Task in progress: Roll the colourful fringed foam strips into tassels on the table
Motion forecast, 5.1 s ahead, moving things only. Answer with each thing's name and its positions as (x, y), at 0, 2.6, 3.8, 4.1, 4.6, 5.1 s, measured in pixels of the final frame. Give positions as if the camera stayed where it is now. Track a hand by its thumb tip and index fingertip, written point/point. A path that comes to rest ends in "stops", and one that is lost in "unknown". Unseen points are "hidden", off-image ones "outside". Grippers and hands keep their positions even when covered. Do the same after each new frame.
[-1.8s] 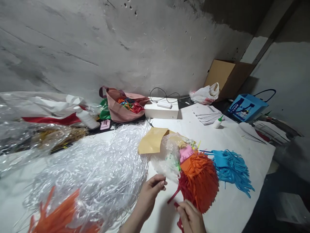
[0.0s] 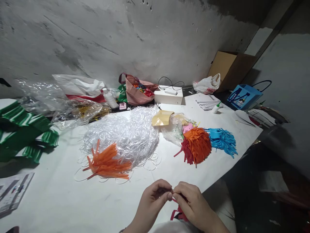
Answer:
stack of orange fringed strips: (198, 143) (198, 139) (218, 152) stops
stack of red fringed strips: (186, 151) (186, 151) (192, 140) stops
right hand: (175, 194)/(174, 202) (199, 138)/(197, 135) (192, 137)/(191, 135) (193, 145)/(193, 149) (192, 135)/(191, 137) (194, 135)/(193, 136)

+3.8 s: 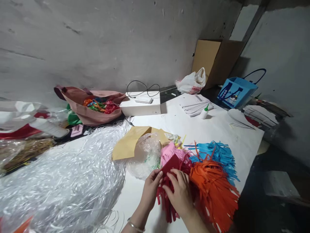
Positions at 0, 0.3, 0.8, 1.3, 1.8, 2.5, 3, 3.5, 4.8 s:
red fringed foam strip: hidden hidden hidden hidden (172, 168) (176, 168) (185, 168) (234, 165) outside
stack of red fringed strips: (172, 181) (174, 180) (173, 183) (175, 183) (175, 186) (179, 191) (176, 190) (173, 172) (172, 186)
left hand: (164, 172)/(163, 173) (162, 170)/(161, 172) (164, 172)/(164, 171) (166, 173)/(166, 171) (167, 176)/(169, 173) (166, 179)/(169, 174) (160, 176)/(160, 175) (161, 158)/(155, 156) outside
right hand: (169, 183)/(167, 177) (172, 198)/(172, 205) (171, 173)/(169, 177) (173, 175)/(172, 177) (175, 172)/(170, 172) (182, 159)/(179, 159) (212, 151)/(211, 152) (266, 167)/(264, 166) outside

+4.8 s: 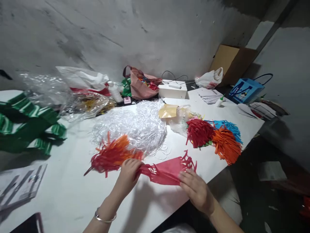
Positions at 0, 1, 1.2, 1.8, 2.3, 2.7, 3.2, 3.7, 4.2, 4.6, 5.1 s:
red fringed foam strip: (166, 172) (162, 184) (161, 183) (164, 180) (164, 178) (162, 177) (164, 179) (164, 178) (162, 177) (162, 180) (165, 179)
left hand: (138, 170)/(144, 166) (143, 187)/(149, 183) (134, 197)/(141, 183) (155, 188)/(156, 191) (155, 172)/(154, 178) (155, 172)/(155, 177) (160, 186)/(164, 182) (154, 177)/(155, 180) (155, 174)/(154, 178) (160, 182)/(162, 182) (156, 178)/(157, 181)
right hand: (187, 188)/(179, 186) (173, 196)/(169, 198) (174, 195)/(169, 196) (172, 189)/(169, 188) (170, 171)/(171, 174) (168, 184)/(164, 180) (168, 185)/(165, 182) (173, 175)/(173, 178) (166, 179)/(164, 179) (164, 182)/(164, 182) (176, 176)/(175, 179)

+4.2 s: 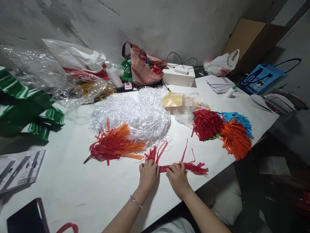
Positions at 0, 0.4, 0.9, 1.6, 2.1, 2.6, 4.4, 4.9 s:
red fringed foam strip: (165, 169) (165, 171) (169, 171) (165, 171) (165, 172) (168, 172) (201, 131) (202, 124)
left hand: (157, 165)/(156, 169) (163, 174)/(165, 174) (159, 170)/(159, 173) (162, 172)/(164, 173) (159, 172)/(161, 174) (159, 169)/(161, 172) (202, 124)/(200, 129) (184, 110)/(186, 111)
right hand: (169, 171)/(167, 171) (167, 173)/(167, 173) (180, 169)/(179, 171) (166, 172)/(166, 173) (171, 173)/(170, 175) (176, 170)/(174, 172) (201, 131)/(199, 136) unknown

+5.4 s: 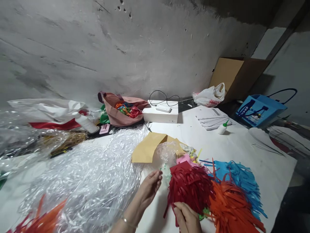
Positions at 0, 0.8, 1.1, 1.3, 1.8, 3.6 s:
red fringed foam strip: (173, 207) outside hidden hidden hidden outside
left hand: (162, 172)/(161, 174) outside unknown
right hand: (178, 208)/(172, 206) outside unknown

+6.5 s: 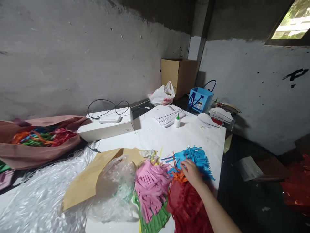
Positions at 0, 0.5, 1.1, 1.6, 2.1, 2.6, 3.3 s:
stack of blue fringed strips: (193, 161) (188, 162) (182, 189) outside outside outside outside
right hand: (180, 166)/(178, 165) (181, 155)/(181, 153) (199, 197)/(195, 197) outside (149, 172)/(147, 170) (148, 158)/(149, 157) outside

